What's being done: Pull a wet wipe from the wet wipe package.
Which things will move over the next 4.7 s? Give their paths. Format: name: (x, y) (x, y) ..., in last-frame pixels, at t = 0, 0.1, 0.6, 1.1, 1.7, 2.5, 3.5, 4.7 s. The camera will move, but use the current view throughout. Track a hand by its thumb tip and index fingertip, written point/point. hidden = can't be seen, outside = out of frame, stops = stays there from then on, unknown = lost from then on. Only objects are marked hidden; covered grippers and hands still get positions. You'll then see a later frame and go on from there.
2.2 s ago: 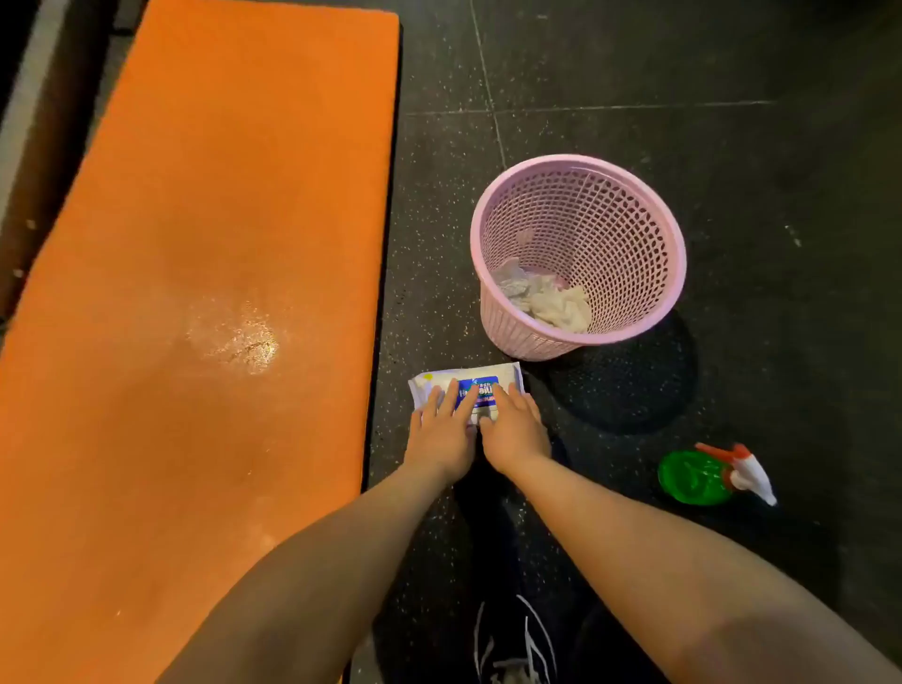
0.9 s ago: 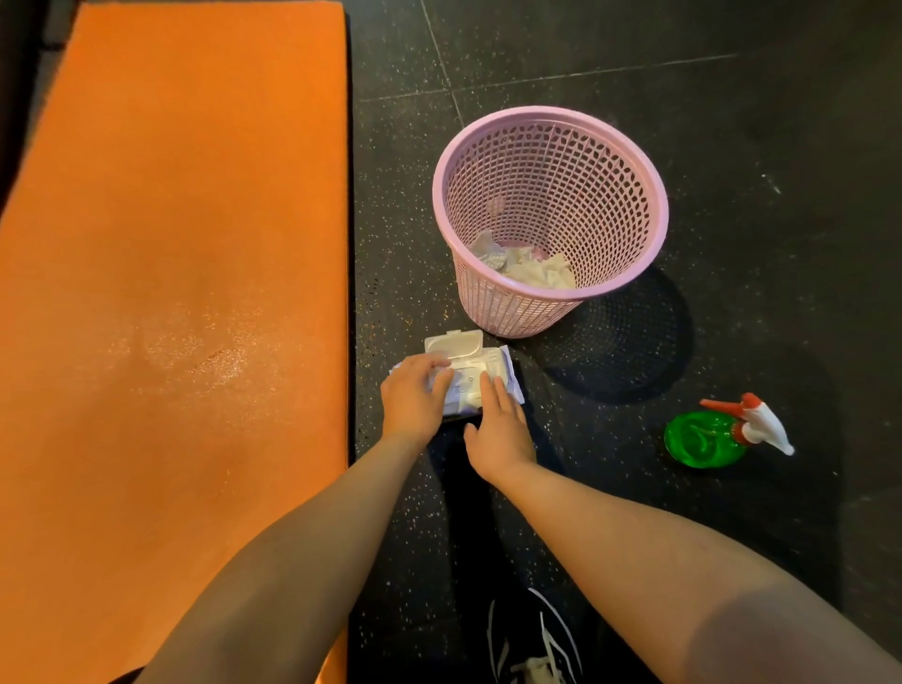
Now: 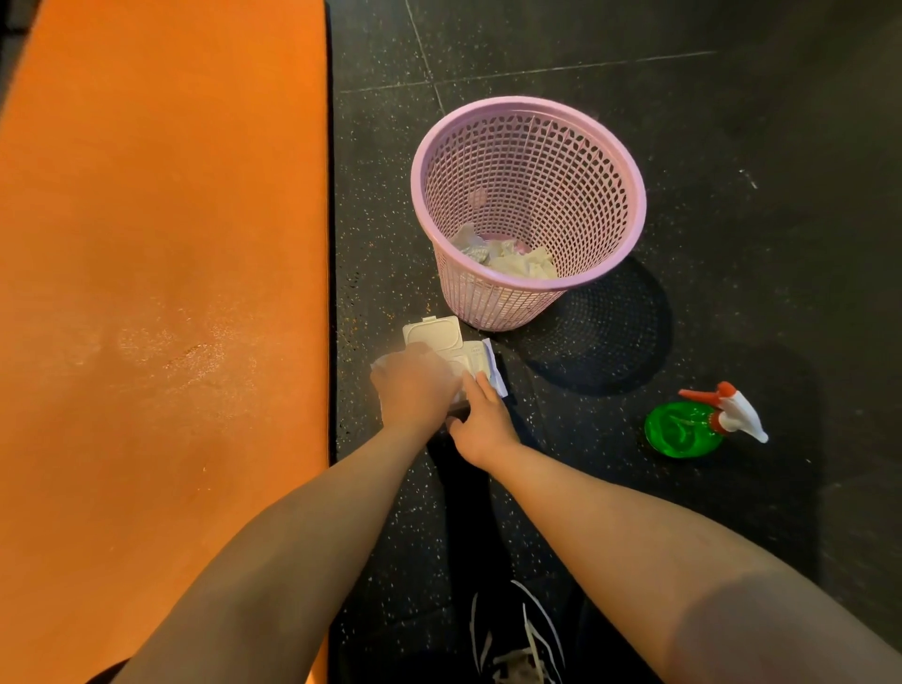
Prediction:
white wet wipe: hidden hidden hidden hidden hidden hidden (432, 375) (402, 397)
left hand: (455, 375)/(446, 370) (449, 370)/(444, 369) (440, 376)/(444, 374) (426, 383)/(443, 374) (453, 378)/(445, 374) (431, 369)/(431, 374) (427, 371)/(431, 379) (399, 400)/(408, 396)
right hand: (453, 418)/(467, 370) (452, 422)/(465, 373) (447, 425)/(466, 375) (445, 440)/(460, 377) (452, 438)/(468, 374) (446, 430)/(454, 376) (439, 431)/(451, 376) (436, 445)/(445, 376)

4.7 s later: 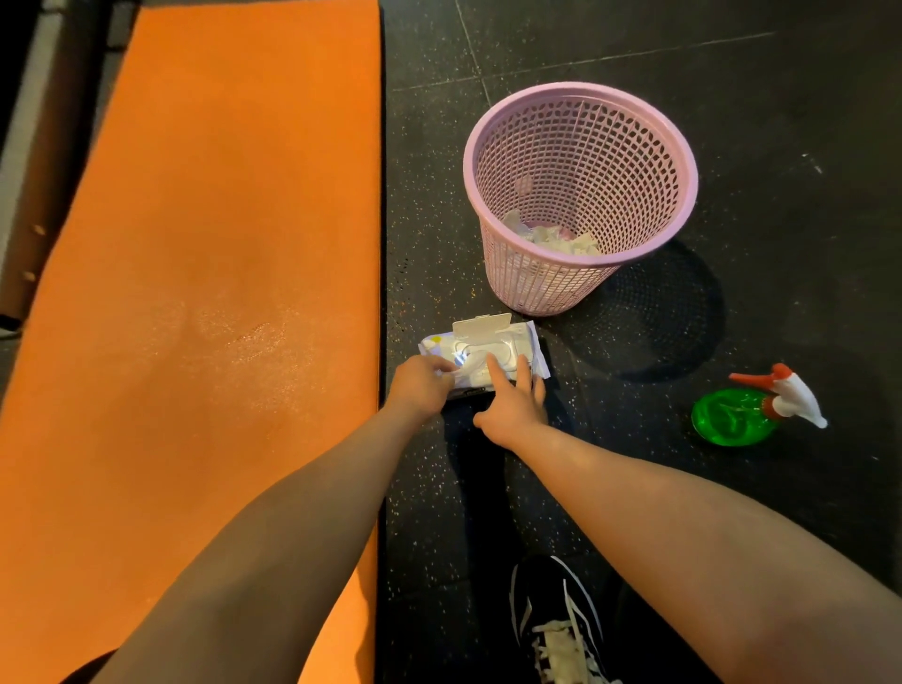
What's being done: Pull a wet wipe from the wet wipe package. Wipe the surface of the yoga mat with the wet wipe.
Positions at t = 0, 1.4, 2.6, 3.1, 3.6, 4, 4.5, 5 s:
white wet wipe: (448, 372) (467, 391) (441, 360) (267, 269) (187, 412) (173, 550) outside outside
wet wipe package with flip lid: (483, 355) (488, 355) (444, 360) (444, 360) (444, 360) (444, 360) (444, 360) hidden
left hand: (446, 375)/(454, 372) (459, 378)/(438, 332) (434, 345)/(442, 327) (268, 279)/(268, 244) (160, 421)/(159, 395) (138, 570)/(132, 555) outside outside
right hand: (480, 419)/(489, 355) (496, 399)/(501, 347) (457, 347)/(462, 321) (276, 279)/(284, 260) (203, 416)/(194, 408) (184, 541)/(167, 537) (167, 666)/(144, 674) outside

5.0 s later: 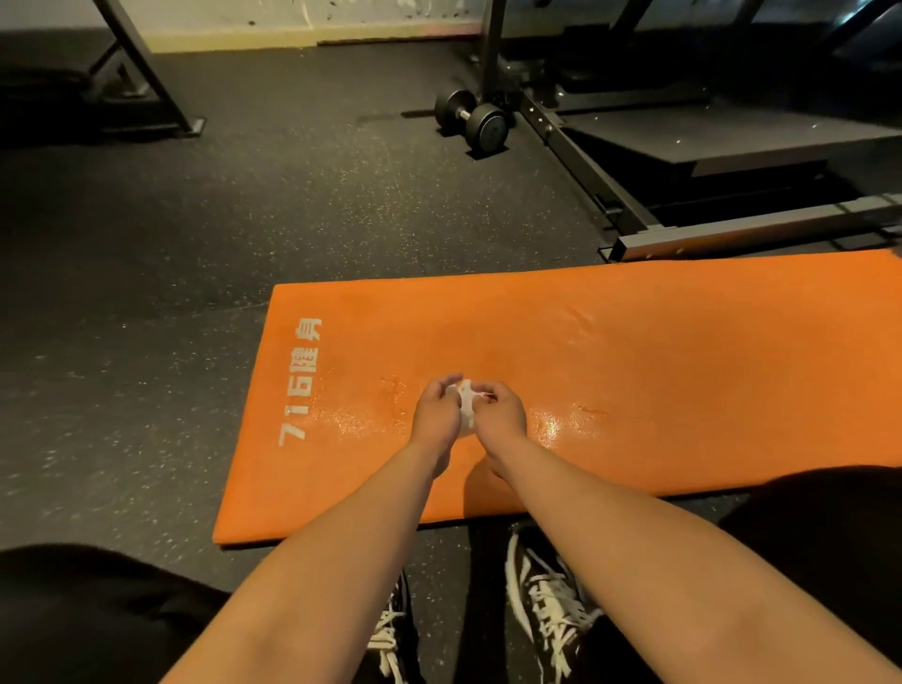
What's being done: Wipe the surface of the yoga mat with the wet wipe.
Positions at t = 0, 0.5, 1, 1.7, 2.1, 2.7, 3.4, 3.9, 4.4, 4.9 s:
white wet wipe: (467, 405) (418, 429) (366, 446) (341, 466) (306, 471) (268, 486) (332, 472) (324, 478) (341, 476) (331, 497)
left hand: (452, 396)/(466, 377) (402, 409)/(412, 394) (351, 437)/(352, 416) (330, 461)/(332, 448) (297, 460)/(305, 479) (255, 470)/(262, 463) (301, 457)/(291, 448) (300, 465)/(285, 455) (320, 489)/(320, 473) (297, 519)/(311, 480)
right hand: (484, 403)/(470, 390) (432, 408)/(420, 405) (369, 451)/(359, 433) (357, 439)/(346, 444) (316, 450)/(309, 470) (268, 453)/(272, 454) (345, 435)/(354, 431) (343, 457)/(343, 443) (362, 466)/(358, 441) (371, 473)/(351, 463)

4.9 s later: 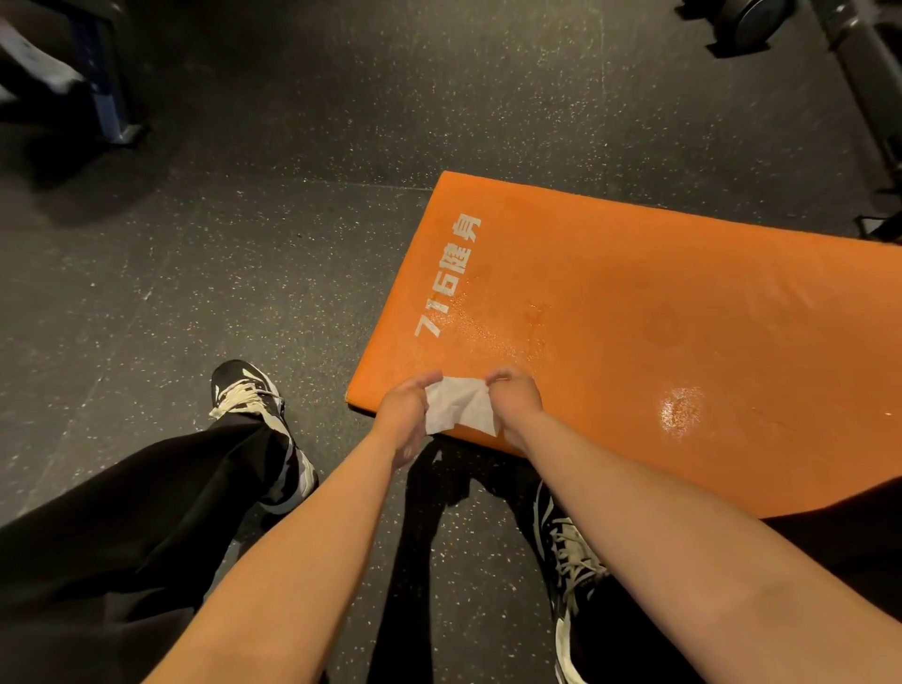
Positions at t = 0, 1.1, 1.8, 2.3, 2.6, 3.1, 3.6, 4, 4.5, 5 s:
white wet wipe: (459, 405) (466, 390) (467, 405) (439, 382) (405, 381) (369, 390) (381, 361) (392, 329) (367, 449) (354, 458)
orange yoga mat: (684, 353) (684, 353) (684, 353) (684, 353) (684, 353) (599, 340) (602, 343) (608, 345) (590, 368) (585, 371)
left hand: (425, 413)/(444, 382) (435, 382)/(440, 400) (458, 418)/(461, 390) (431, 368)/(429, 390) (389, 376)/(381, 366) (361, 396)/(361, 372) (359, 382)/(353, 351) (346, 360)/(339, 329) (338, 478)/(326, 447) (339, 479)/(330, 450)
right hand: (503, 397)/(487, 380) (473, 391)/(495, 388) (487, 393)/(472, 379) (449, 366)/(454, 365) (432, 382)/(418, 373) (384, 399)/(367, 388) (398, 372)/(385, 353) (407, 334)/(403, 320) (386, 458)/(365, 444) (374, 467)/(351, 443)

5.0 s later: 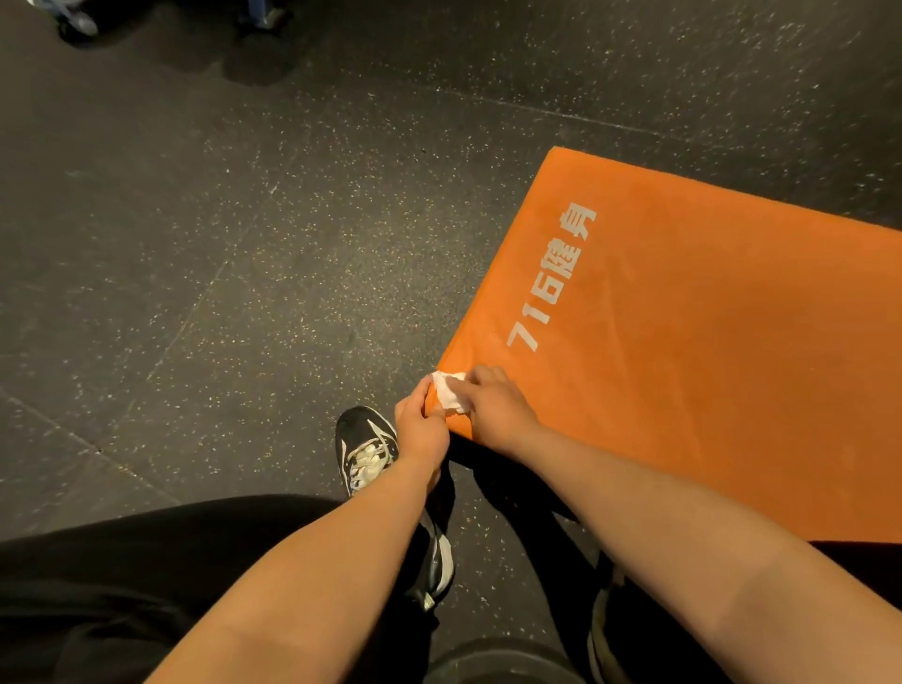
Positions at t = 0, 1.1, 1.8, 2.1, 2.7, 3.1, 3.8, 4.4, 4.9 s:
white wet wipe: (450, 391) (440, 396) (486, 372) (457, 394) (513, 396) (495, 381) (533, 328) (495, 359) (494, 376)
left hand: (433, 407)/(428, 377) (422, 412)/(424, 386) (421, 397)/(428, 375) (443, 415)/(450, 397) (455, 415)/(451, 375) (464, 397)/(468, 358) (473, 365)/(468, 336) (454, 406)/(446, 372) (462, 410)/(462, 378)
right hand: (468, 404)/(449, 376) (443, 420)/(429, 402) (485, 390)/(480, 363) (455, 425)/(436, 394) (513, 421)/(507, 384) (496, 403)/(486, 371) (516, 347)/(525, 317) (490, 378)/(486, 349) (487, 397)/(481, 365)

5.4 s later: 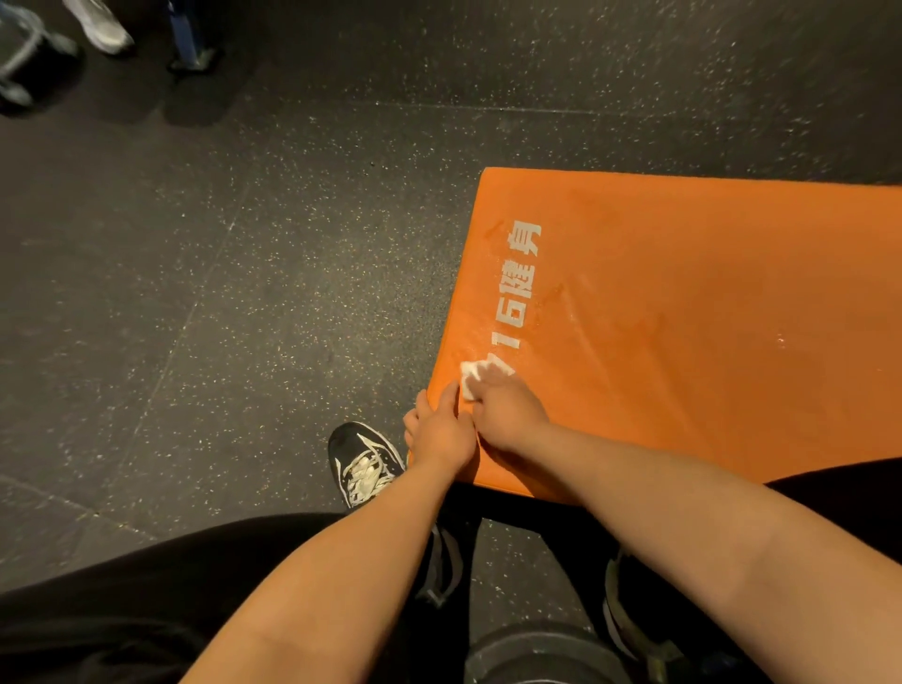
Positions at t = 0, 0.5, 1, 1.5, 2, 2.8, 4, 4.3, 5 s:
white wet wipe: (481, 377) (477, 380) (490, 368) (496, 346) (487, 336) (457, 349) (532, 350) (508, 360) (486, 360)
left hand: (465, 411)/(456, 380) (462, 412)/(459, 381) (465, 401)/(457, 373) (468, 376)/(454, 355) (463, 390)/(444, 361) (450, 374)/(439, 351) (465, 391)/(449, 362) stops
right hand: (479, 401)/(470, 368) (480, 407)/(466, 376) (491, 390)/(484, 360) (494, 368)/(491, 339) (492, 356)/(482, 327) (467, 362)/(447, 347) (520, 370)/(523, 345) (510, 380)/(499, 363) (480, 383)/(476, 356)

